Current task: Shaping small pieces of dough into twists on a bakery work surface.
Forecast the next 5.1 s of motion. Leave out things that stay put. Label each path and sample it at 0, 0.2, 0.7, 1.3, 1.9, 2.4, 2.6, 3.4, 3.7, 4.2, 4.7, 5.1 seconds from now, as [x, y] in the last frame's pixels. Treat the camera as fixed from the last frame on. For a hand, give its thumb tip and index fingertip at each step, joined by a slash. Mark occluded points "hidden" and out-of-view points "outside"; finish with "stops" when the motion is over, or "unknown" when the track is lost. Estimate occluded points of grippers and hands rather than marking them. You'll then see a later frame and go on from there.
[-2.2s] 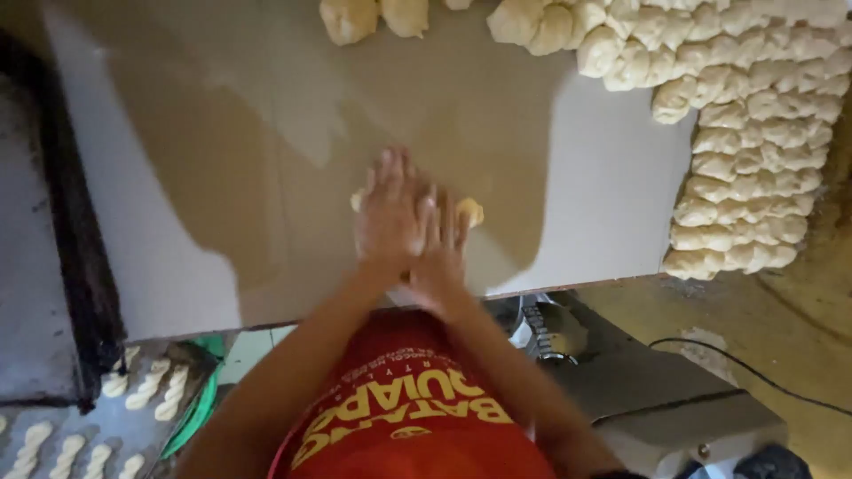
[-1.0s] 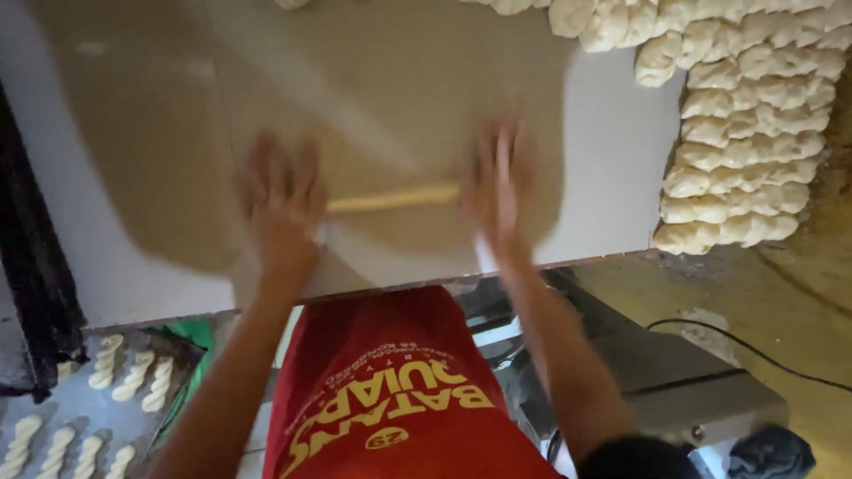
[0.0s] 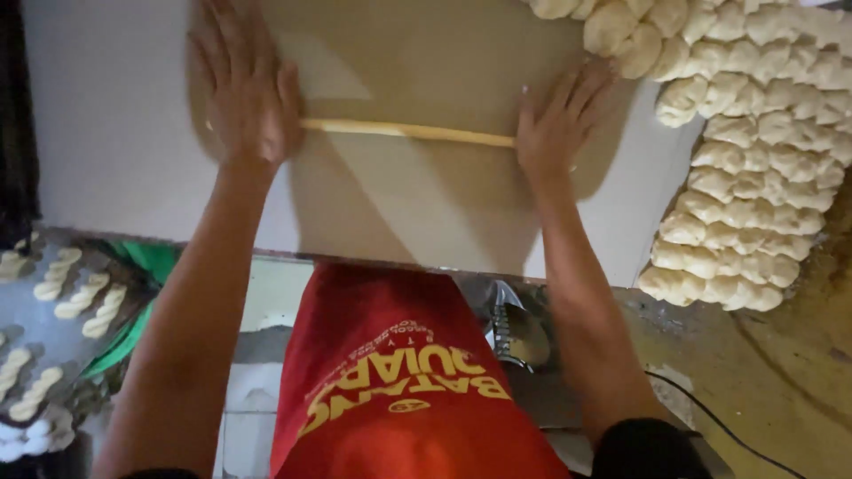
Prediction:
pale dough piece: [399, 130] [387, 203] [384, 111] [388, 115] [386, 130] [397, 167] [405, 120] [398, 182] [405, 154] [408, 165] [415, 183] [492, 219]
left hand: [289, 62]/[248, 3] [259, 186]/[233, 138] [343, 75]/[300, 30] [260, 105]/[219, 41] [366, 138]/[343, 92] [317, 167]/[273, 123] [285, 75]/[244, 20] [365, 182]/[351, 139] [300, 111]/[260, 63] [237, 146]/[191, 91] [443, 197]/[426, 174] [468, 264]/[459, 225]
right hand: [527, 89]/[576, 69] [500, 238]/[521, 205] [405, 120]/[463, 65] [525, 136]/[558, 101] [388, 163]/[424, 104] [455, 212]/[526, 177] [540, 110]/[602, 90] [430, 233]/[467, 183] [508, 161]/[549, 125] [541, 176]/[592, 150] [580, 211]/[590, 208] [652, 208]/[669, 198]

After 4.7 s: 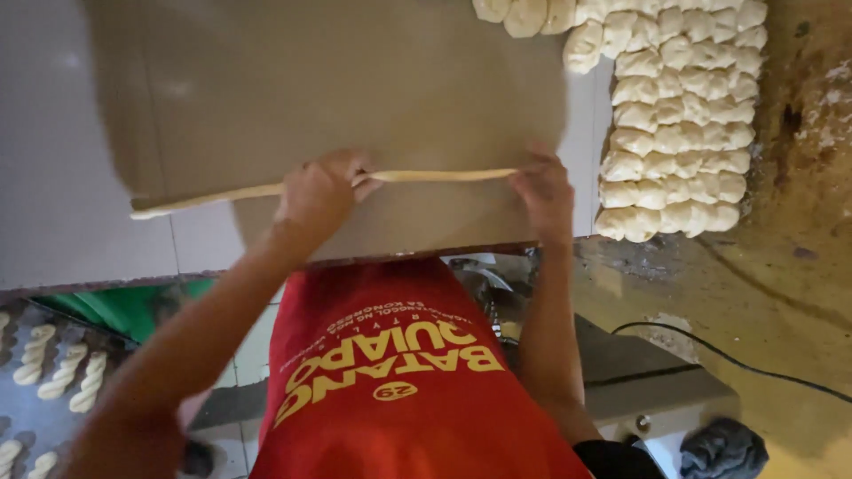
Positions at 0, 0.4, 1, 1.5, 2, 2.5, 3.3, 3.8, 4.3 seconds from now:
pale dough piece: [349, 180] [405, 183] [326, 188] [322, 110] [329, 79] [345, 53] [352, 54] [353, 47] [327, 44]
left hand: [379, 187]/[355, 168] [379, 221]/[364, 187] [294, 184]/[272, 181] [255, 41]/[246, 42] [277, 49]/[275, 37] [378, 34]/[371, 40] [409, 52]/[397, 39] [283, 59]/[294, 19] [298, 43]/[285, 24]
right hand: [512, 172]/[522, 168] [554, 142]/[567, 130] [384, 184]/[382, 152] [329, 44]/[339, 1] [332, 132]/[358, 73] [416, 101]/[430, 60] [395, 61]/[388, 60] [447, 66]/[422, 54] [362, 48]/[374, 33]

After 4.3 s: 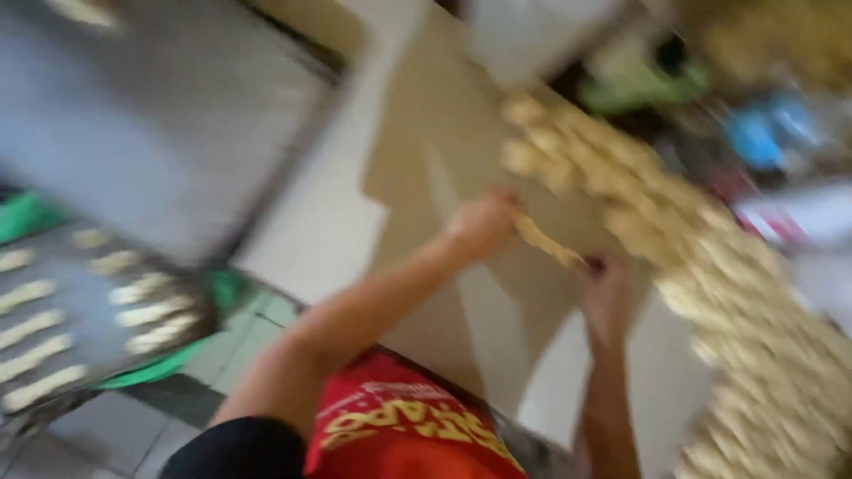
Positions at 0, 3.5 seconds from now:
right hand: [573, 264]/[587, 260] outside

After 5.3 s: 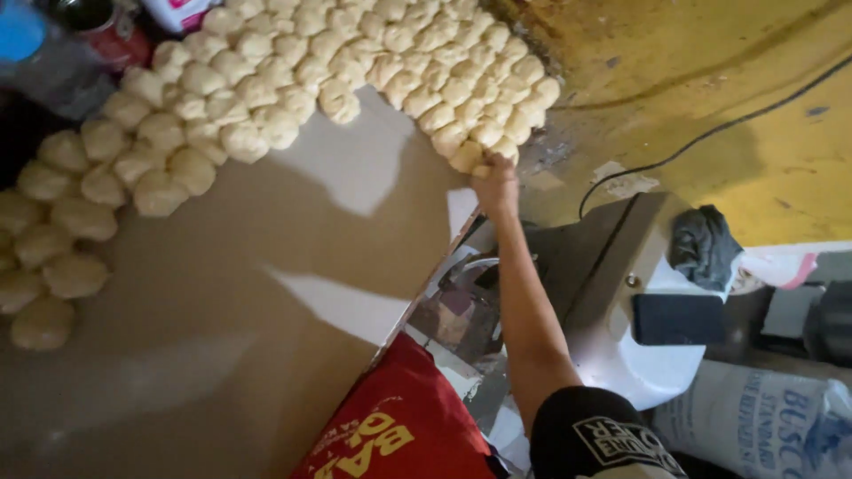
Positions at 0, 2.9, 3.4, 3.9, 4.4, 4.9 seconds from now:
pale dough piece: hidden [542, 99] [315, 281] [217, 443] [202, 457] [169, 380]
clump of dough balls: [493, 150] [382, 186] stops
right hand: [471, 178]/[481, 160] [545, 114]/[553, 85] [336, 305]/[346, 276] [213, 467]/[196, 417] outside [148, 411]/[90, 377]

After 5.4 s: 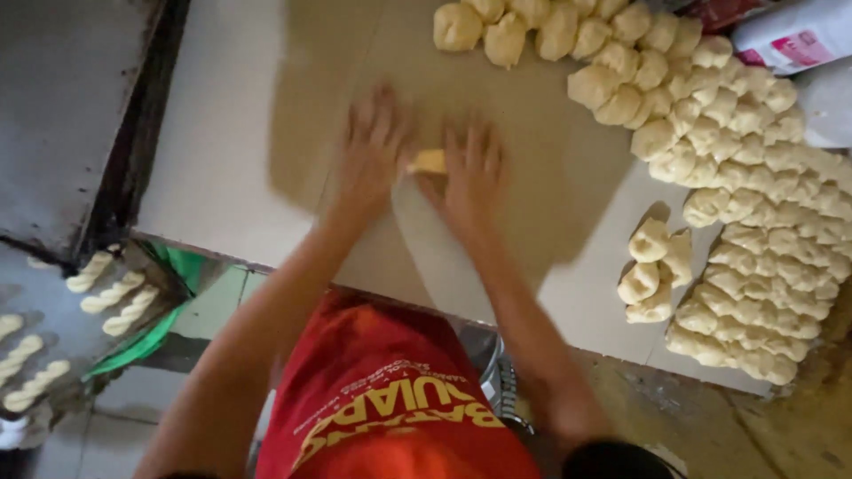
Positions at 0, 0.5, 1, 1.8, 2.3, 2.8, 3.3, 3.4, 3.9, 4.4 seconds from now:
pale dough piece: [423, 162] [406, 228] [412, 207] [407, 245] [417, 164] [397, 211] [425, 202] [413, 245] [410, 224] [423, 196]
left hand: [414, 143]/[412, 102] [410, 165]/[395, 125] [400, 187]/[408, 154] [347, 242]/[345, 201] [390, 156]/[384, 106] [424, 155]/[421, 110] [377, 154]/[366, 113] [347, 222]/[332, 178] [324, 196]/[326, 164] [414, 203]/[416, 165]
right hand: [416, 172]/[448, 123] [423, 163]/[457, 139] [471, 173]/[499, 143] [469, 281]/[486, 247] [430, 160]/[467, 116] [432, 118]/[465, 93] [516, 173]/[559, 151] [469, 264]/[512, 236] [498, 246]/[526, 222] [434, 239]/[464, 206]

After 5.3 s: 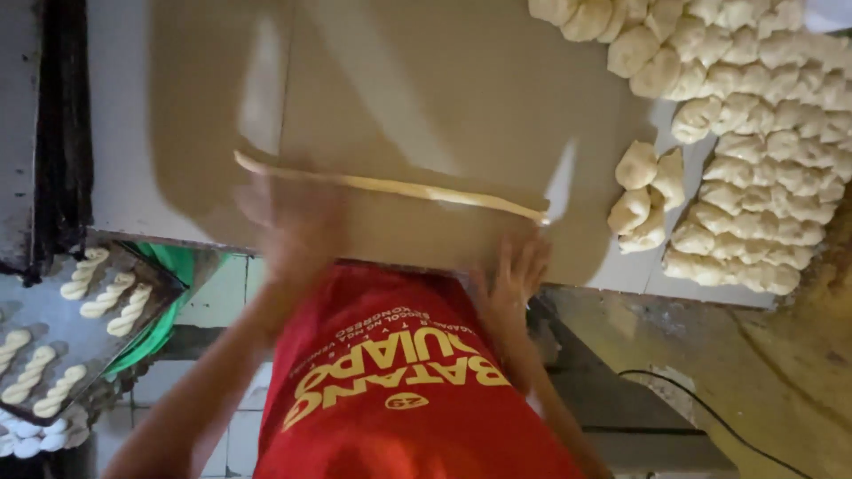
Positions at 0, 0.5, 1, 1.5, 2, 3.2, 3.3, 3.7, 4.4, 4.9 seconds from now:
pale dough piece: [393, 188] [422, 118] [421, 132] [409, 190] [409, 227] [361, 193] [354, 199] [357, 178] [407, 129] [372, 177]
left hand: [330, 225]/[333, 197] [396, 110]/[377, 52] [350, 120]/[351, 73] [416, 138]/[419, 97] [359, 203]/[354, 152] [196, 159]/[205, 155] [195, 146]/[200, 149] [392, 219]/[400, 170] [338, 90]/[321, 40] [402, 189]/[408, 145]
right hand: [467, 269]/[504, 232] [427, 126]/[479, 81] [499, 158]/[534, 122] [421, 122]/[463, 81] [464, 230]/[514, 195] [520, 224]/[527, 212] [514, 223]/[516, 216] [373, 235]/[395, 176] [517, 145]/[552, 112] [371, 185]/[426, 129]

